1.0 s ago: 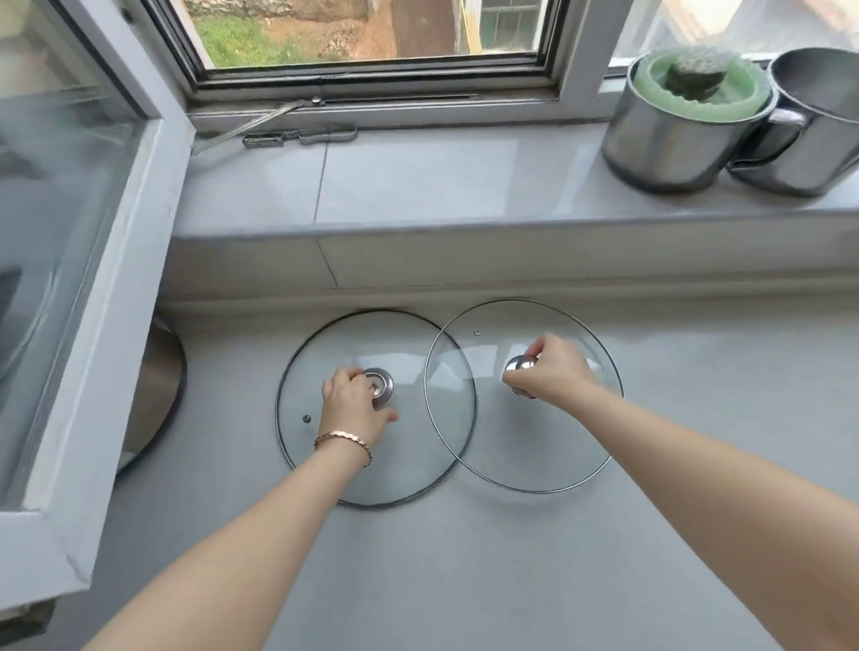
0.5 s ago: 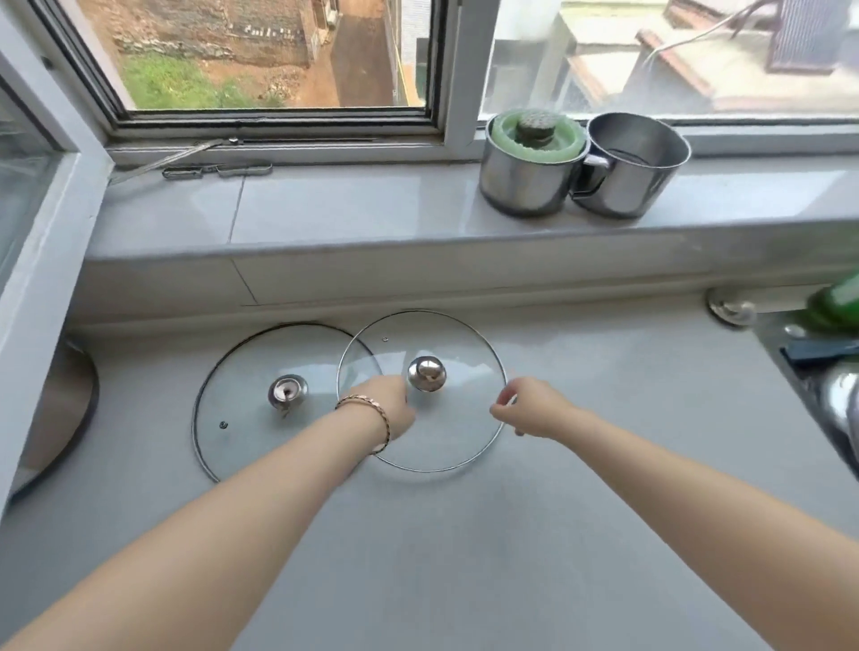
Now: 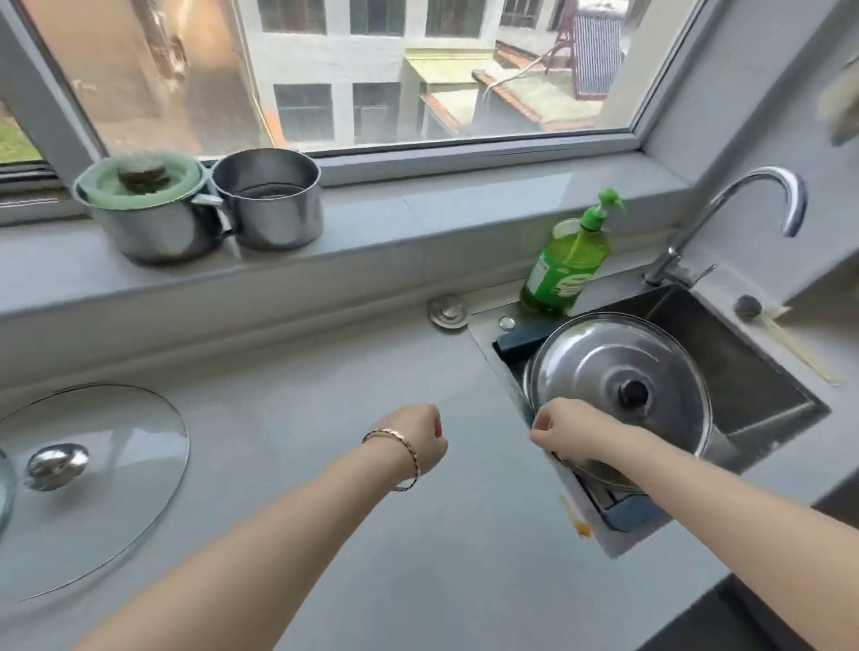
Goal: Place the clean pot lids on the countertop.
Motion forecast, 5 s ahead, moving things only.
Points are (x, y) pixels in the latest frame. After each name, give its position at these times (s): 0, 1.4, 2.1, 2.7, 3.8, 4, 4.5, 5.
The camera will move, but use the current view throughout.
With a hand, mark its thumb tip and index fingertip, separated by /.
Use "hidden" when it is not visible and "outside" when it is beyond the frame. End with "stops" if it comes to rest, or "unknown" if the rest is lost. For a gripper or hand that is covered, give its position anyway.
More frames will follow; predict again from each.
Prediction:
large steel lid with black knob: (620, 399) (574, 358) (447, 385) outside outside outside stops
domed steel lid with glass center: hidden (585, 390) (570, 336) (334, 503) (158, 597) (163, 589) stops
left hand: (437, 431)/(437, 430) (550, 351)/(561, 334) (403, 378)/(417, 364) outside outside (108, 567)/(113, 562) (559, 418)/(552, 404) (597, 362)/(581, 360)
right hand: (535, 432)/(541, 447) (592, 365)/(596, 351) (559, 353)/(547, 320) (247, 537)/(266, 501) (68, 619)/(127, 555) (242, 544)/(255, 540) (641, 400)/(639, 410) (695, 387)/(687, 392)

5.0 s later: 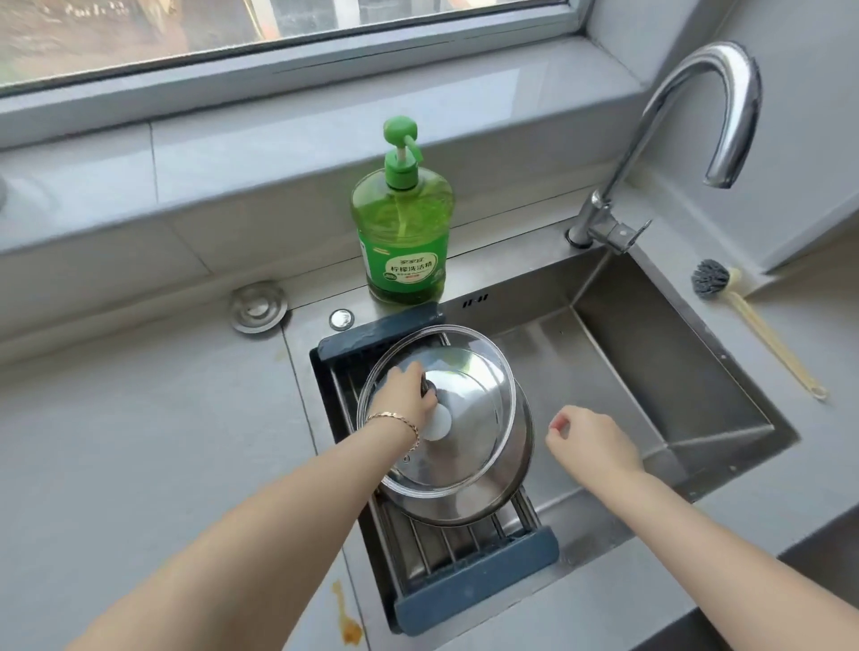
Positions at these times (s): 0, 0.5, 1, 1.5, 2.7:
small glass lid with black knob: (436, 409) (343, 374) (306, 387) outside outside
small all-steel lid: (454, 443) (453, 432) (506, 322) (91, 500) outside
left hand: (429, 384)/(416, 377) (294, 365)/(300, 364) (230, 389)/(232, 393) outside outside
right hand: (558, 426)/(550, 429) (414, 417)/(421, 400) (435, 344)/(423, 328) outside outside

